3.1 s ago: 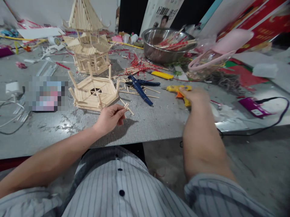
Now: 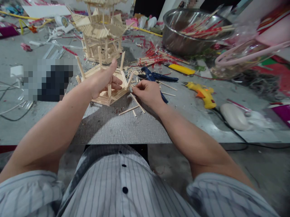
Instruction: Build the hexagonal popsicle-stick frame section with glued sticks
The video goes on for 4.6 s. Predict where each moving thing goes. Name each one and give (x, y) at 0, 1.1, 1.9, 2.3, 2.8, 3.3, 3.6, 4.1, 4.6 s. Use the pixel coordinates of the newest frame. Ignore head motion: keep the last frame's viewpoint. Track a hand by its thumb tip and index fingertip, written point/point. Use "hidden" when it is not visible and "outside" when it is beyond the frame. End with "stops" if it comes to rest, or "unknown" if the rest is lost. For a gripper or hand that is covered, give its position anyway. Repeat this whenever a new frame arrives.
left hand: (118, 58)/(121, 83) (119, 60)/(122, 85) (119, 64)/(122, 85) stops

